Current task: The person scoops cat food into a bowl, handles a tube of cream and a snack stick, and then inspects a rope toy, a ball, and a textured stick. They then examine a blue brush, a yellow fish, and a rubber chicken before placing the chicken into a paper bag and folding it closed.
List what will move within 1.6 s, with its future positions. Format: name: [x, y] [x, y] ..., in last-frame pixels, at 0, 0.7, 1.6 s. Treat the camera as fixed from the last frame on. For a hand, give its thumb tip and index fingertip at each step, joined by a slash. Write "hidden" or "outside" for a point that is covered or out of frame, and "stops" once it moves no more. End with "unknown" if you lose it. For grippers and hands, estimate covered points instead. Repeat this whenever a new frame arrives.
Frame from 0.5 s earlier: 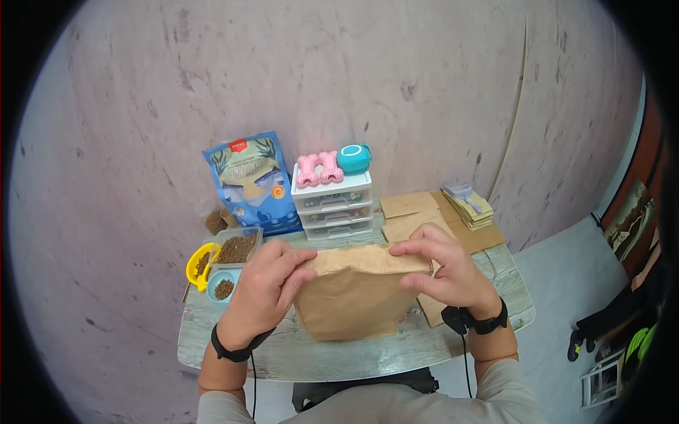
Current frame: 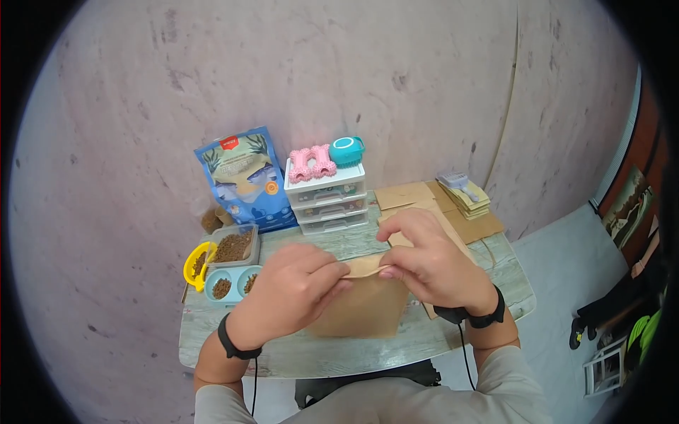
brown paper bag: [359, 299] [356, 291] [404, 164]
left hand: [340, 277]/[336, 268] [308, 262]/[305, 256] [377, 131]/[378, 132]
right hand: [388, 273]/[395, 265] [414, 250]/[420, 245] [444, 129]/[441, 124]

